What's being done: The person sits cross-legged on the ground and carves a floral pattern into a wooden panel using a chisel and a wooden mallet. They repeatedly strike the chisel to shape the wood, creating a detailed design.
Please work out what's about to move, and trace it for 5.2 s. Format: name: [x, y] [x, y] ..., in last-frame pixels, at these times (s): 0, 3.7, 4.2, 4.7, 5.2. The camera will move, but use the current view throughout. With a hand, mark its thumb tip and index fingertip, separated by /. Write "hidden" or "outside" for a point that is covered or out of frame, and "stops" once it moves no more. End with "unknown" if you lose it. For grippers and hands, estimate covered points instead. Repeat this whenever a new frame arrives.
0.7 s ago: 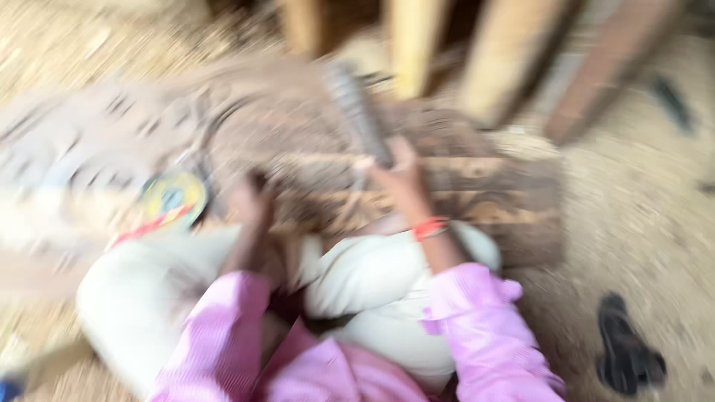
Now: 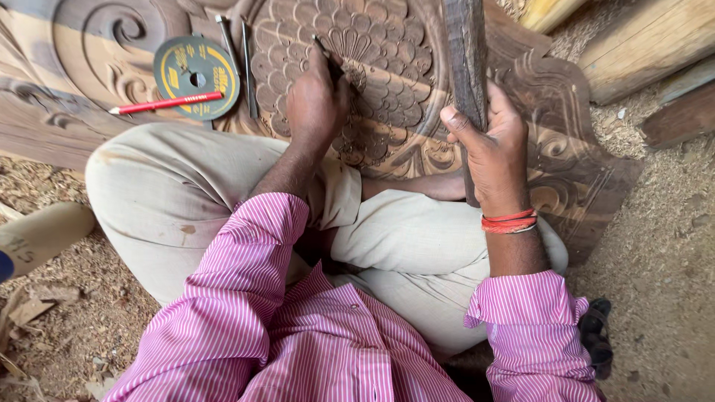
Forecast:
wooden mallet stick: [467, 76] hidden [393, 69] [406, 72] [417, 75]
thin metal chisel: [333, 63] [351, 68] [356, 67] stops
left hand: [342, 77]/[330, 60] [355, 76]/[341, 63] [358, 77]/[344, 69] [362, 77]/[346, 64] [363, 78]/[354, 68]

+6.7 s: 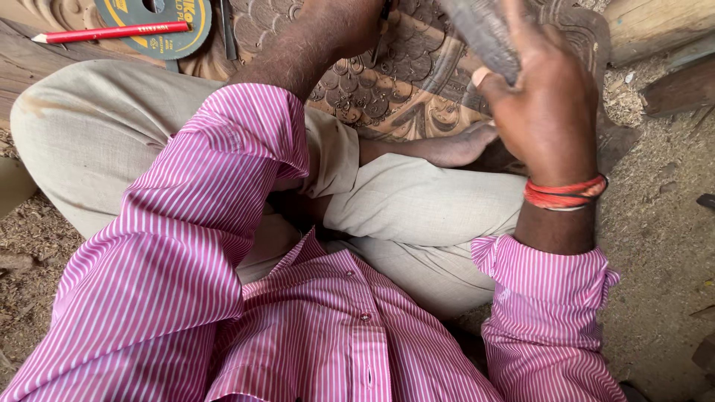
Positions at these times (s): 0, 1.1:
wooden mallet stick: [486, 36] [513, 54]
left hand: [378, 20]/[380, 8] [361, 8]/[353, 7]
right hand: [486, 85]/outside [489, 84]/[533, 9]

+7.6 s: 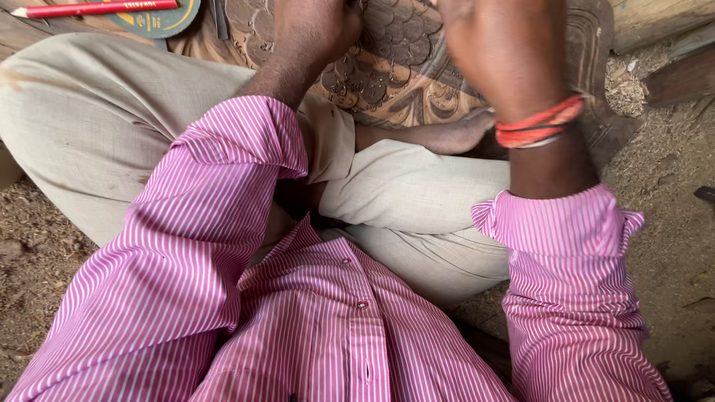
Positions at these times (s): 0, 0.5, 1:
thin metal chisel: hidden [324, 4] [316, 38]

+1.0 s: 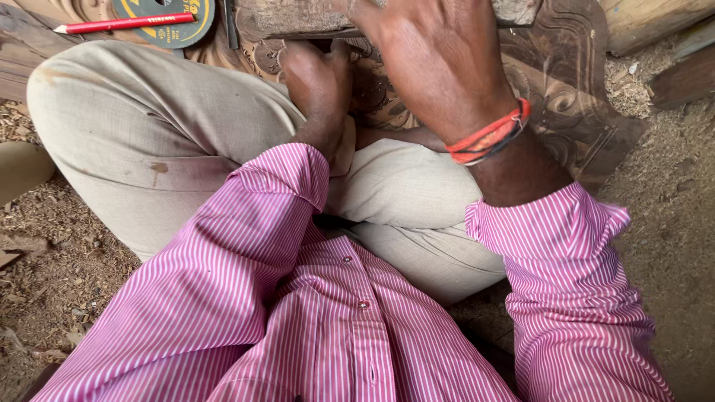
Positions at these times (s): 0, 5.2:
left hand: [338, 39]/[311, 46] [373, 9]/[369, 9]

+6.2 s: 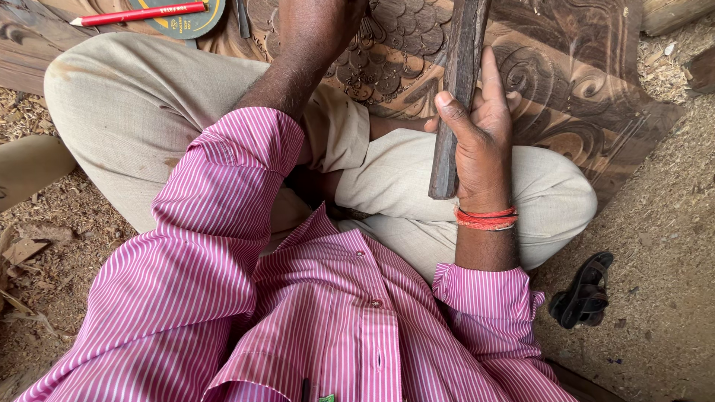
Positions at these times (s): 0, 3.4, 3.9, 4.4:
wooden mallet stick: [461, 76] hidden hidden [572, 30]

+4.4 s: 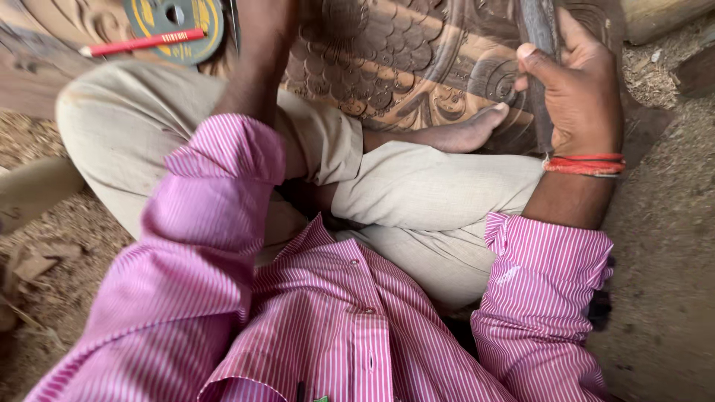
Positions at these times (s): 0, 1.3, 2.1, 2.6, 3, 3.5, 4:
wooden mallet stick: [540, 39] [553, 28] [505, 26] [495, 20] [496, 29] [500, 33] [498, 38]
thin metal chisel: hidden [368, 173] [367, 117] outside [312, 9] [306, 14] [322, 23]
left hand: outside [375, 187]/[382, 173] [397, 131]/[389, 126] [326, 6]/outside [320, 14]/[306, 1] [311, 6]/[308, 6] [322, 25]/[317, 27]
right hand: [515, 46]/outside [532, 54]/[550, 20] [493, 62]/[499, 50] [486, 77]/[500, 68] [482, 78]/[502, 53] [482, 75]/[514, 47] [480, 75]/[504, 58]

